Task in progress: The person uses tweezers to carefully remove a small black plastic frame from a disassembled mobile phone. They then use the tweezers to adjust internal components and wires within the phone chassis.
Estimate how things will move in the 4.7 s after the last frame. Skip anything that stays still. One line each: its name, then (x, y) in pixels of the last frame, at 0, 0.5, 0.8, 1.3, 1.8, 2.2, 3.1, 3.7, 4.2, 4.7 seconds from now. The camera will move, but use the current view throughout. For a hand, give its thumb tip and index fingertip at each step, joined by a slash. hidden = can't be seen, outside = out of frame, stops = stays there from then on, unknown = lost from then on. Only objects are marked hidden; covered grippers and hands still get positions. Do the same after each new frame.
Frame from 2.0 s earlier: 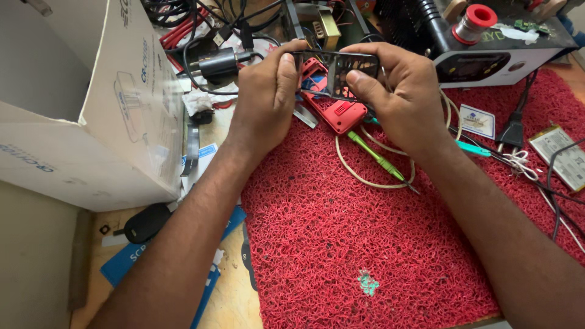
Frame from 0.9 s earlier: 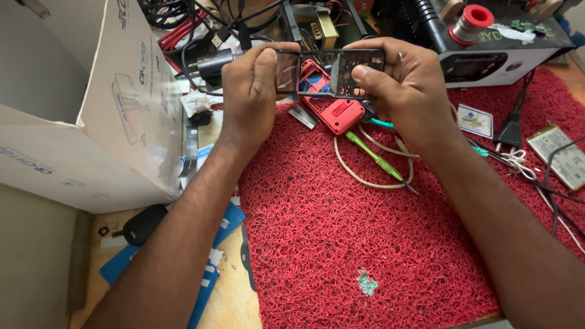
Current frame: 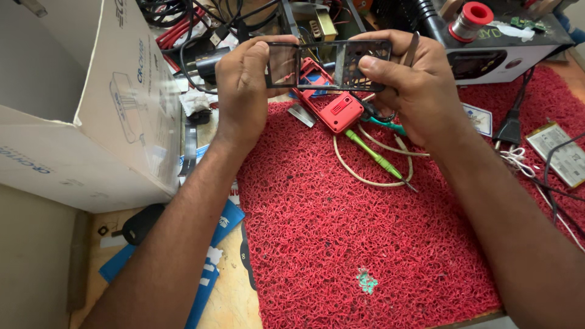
black plastic phone front frame: (343, 66) (345, 65) (345, 68) (313, 68) (308, 94) (325, 83) (352, 84) (356, 82) (359, 80) (363, 80)
clear screen lens with black border: (282, 65) (280, 67) (281, 70) (291, 68) (289, 73) (289, 72) (300, 77) stops
metal tweezers: (410, 53) (416, 50) (417, 50) (323, 82) (331, 137) (363, 110) (402, 89) (411, 84) (416, 80) (422, 78)
left hand: (257, 43)/(293, 40) (255, 46)/(289, 43) (271, 52)/(289, 52) (303, 73)/(280, 27) (294, 66)/(291, 33) (301, 67)/(301, 36) (313, 77)/(321, 47) stops
right hand: (365, 62)/(352, 45) (368, 63)/(354, 46) (365, 64)/(353, 49) (332, 86)/(323, 62) (317, 125)/(306, 61) (327, 103)/(314, 84) (348, 105)/(338, 95) (352, 106)/(339, 95) (356, 105)/(342, 94) (361, 103)/(348, 94)

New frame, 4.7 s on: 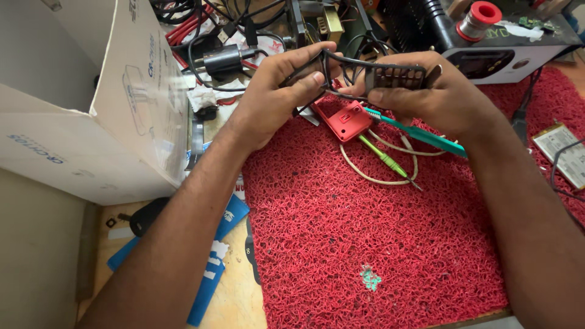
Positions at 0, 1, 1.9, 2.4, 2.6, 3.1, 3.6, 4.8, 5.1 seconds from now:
black plastic phone front frame: (373, 77) (341, 79) (371, 116) (368, 99) (366, 100) (362, 102) (364, 102) (374, 109) (371, 107)
clear screen lens with black border: (308, 77) (301, 56) hidden hidden hidden (340, 69) (332, 76) (336, 102) (336, 97)
metal tweezers: (432, 76) hidden hidden (392, 155) (391, 155) (388, 153) (389, 153) (402, 163) (395, 162)
left hand: (323, 77)/(334, 44) (320, 52)/(320, 20) (351, 99)/(364, 43) (354, 73)/(359, 40) (348, 68)/(352, 45) (339, 66)/(343, 48) (331, 60)/(338, 51) (333, 72)/(333, 65) (333, 69)/(330, 65)
right hand: (370, 100)/(357, 91) (335, 105)/(334, 70) (342, 86)/(369, 53) (369, 59)/(365, 35) (366, 57)/(349, 35) (368, 53)/(346, 37) (372, 49)/(350, 36) (369, 54)/(362, 48) (369, 50)/(360, 46)

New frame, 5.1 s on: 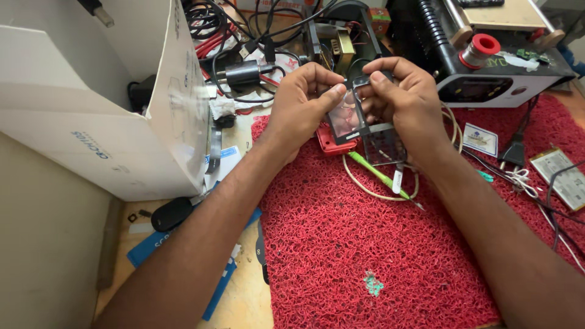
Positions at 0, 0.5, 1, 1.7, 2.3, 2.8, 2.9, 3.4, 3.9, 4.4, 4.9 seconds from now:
black plastic phone front frame: (377, 124) (388, 114) (385, 107) (386, 111) (394, 109) (402, 130) (407, 137) (415, 135) (398, 91) (412, 100) (410, 99)
clear screen lens with black border: (345, 114) (333, 113) (332, 113) (340, 124) (345, 115) (329, 111) (341, 119) (353, 112) (333, 72) (367, 87) (343, 69)
metal tweezers: (398, 175) (400, 172) (402, 172) (392, 170) (406, 165) (419, 180) (426, 191) (437, 167) (418, 140) (427, 149) (430, 143)
left hand: (343, 90)/(340, 85) (331, 91)/(329, 63) (336, 89)/(333, 63) (344, 104)/(352, 84) (335, 85)/(341, 74) (339, 114)/(346, 99) (345, 117)/(346, 108) (358, 107)/(358, 105) (342, 79)/(352, 57) (361, 88)/(378, 82) (336, 85)/(353, 34)
right hand: (376, 74)/(368, 70) (392, 67)/(382, 61) (359, 111)/(368, 60) (366, 96)/(385, 61) (376, 89)/(386, 62) (391, 104)/(391, 82) (396, 118)/(394, 98) (403, 109)/(399, 93) (389, 64)/(384, 44) (397, 80)/(397, 48) (395, 76)/(394, 45)

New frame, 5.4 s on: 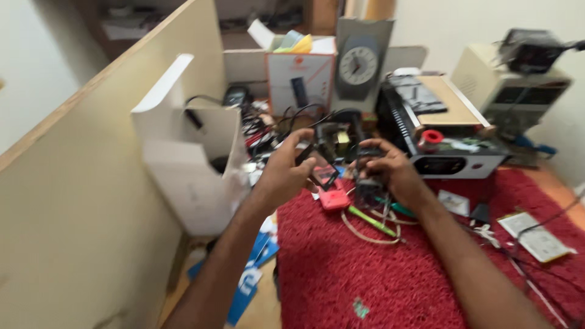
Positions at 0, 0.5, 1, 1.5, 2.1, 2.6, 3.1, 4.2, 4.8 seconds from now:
black plastic phone front frame: (368, 179) (371, 178) (363, 182) (368, 183) (374, 179) (363, 178) (357, 173) (350, 156) (352, 159)
clear screen lens with black border: (318, 168) (221, 285) (205, 286) stops
metal tweezers: (386, 208) (386, 211) (380, 214) (383, 219) (388, 215) (392, 216) (391, 217) (357, 160) (360, 161)
left hand: (315, 160)/(316, 136) (218, 280)/(214, 249) (300, 227)/(280, 227) (348, 168)/(352, 168) (347, 154)/(351, 170) (366, 174)/(363, 166) (356, 165)/(351, 158) (347, 161)/(347, 152) (348, 162)/(345, 159)
right hand: (370, 165)/(362, 146) (372, 165)/(367, 143) (376, 178)/(355, 154) (379, 178)/(364, 155) (374, 164)/(367, 156) (385, 150)/(375, 150) (380, 187)/(399, 192) (371, 167)/(365, 159) (366, 166)/(372, 160)

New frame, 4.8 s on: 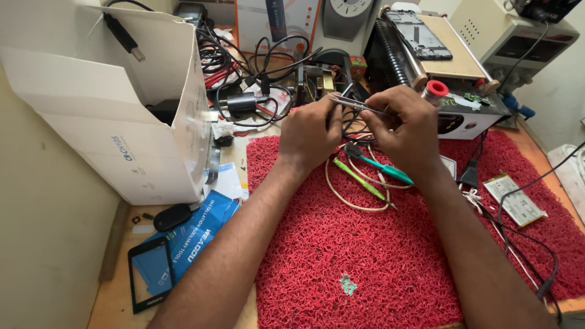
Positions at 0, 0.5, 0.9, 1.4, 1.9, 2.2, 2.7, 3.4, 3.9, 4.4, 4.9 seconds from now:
black plastic phone front frame: (345, 102) (345, 104) (341, 100) (340, 102) (335, 105) (342, 111) (344, 115) (342, 115) (343, 115) (339, 117) (334, 115)
metal tweezers: (356, 105) (357, 102) (351, 112) (349, 114) (361, 101) (361, 113) (365, 116) (366, 115) (359, 110) (359, 118) (353, 112)
left hand: (340, 107)/(336, 103) (341, 109)/(339, 104) (337, 108)/(335, 94) (343, 108)/(338, 98) (341, 106)/(341, 95) (330, 99)/(340, 94) (333, 103)/(343, 101) (332, 103)/(341, 101) (331, 105)/(340, 102) (329, 104)/(339, 97) (318, 102)/(323, 98)
right hand: (363, 112)/(372, 105) (370, 106)/(369, 104) (357, 125)/(361, 115) (357, 124)/(361, 118) (370, 110)/(369, 111) (358, 124)/(368, 114) (360, 128)/(365, 111) (363, 123)/(369, 114) (370, 111)/(373, 108) (360, 128)/(368, 123) (360, 121)/(370, 116)

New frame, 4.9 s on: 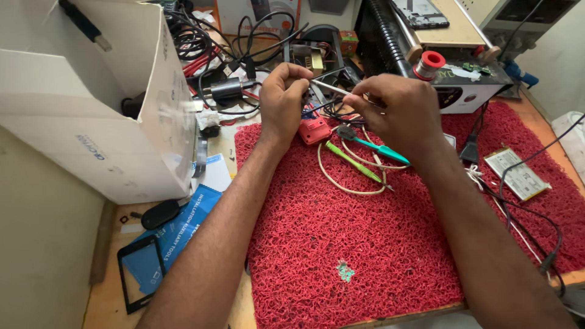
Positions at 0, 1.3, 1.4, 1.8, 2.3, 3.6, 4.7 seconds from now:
black plastic phone front frame: (321, 95) (302, 90) (301, 90) (300, 90) (301, 92) (303, 90) (307, 100)
metal tweezers: (339, 90) (329, 94) (329, 94) (325, 92) (323, 92) (324, 92) (331, 97)
left hand: (303, 82)/(308, 78) (278, 57)/(298, 73) (279, 58)/(297, 74) (267, 56)/(295, 73) (270, 60)/(295, 75) (287, 61)/(298, 73) (288, 58)/(306, 83)
right hand: (347, 100)/(357, 94) (352, 99)/(349, 106) (353, 98)/(350, 107) (343, 98)/(353, 98) (343, 96)/(348, 95) (340, 103)/(340, 102) (347, 100)/(346, 102)

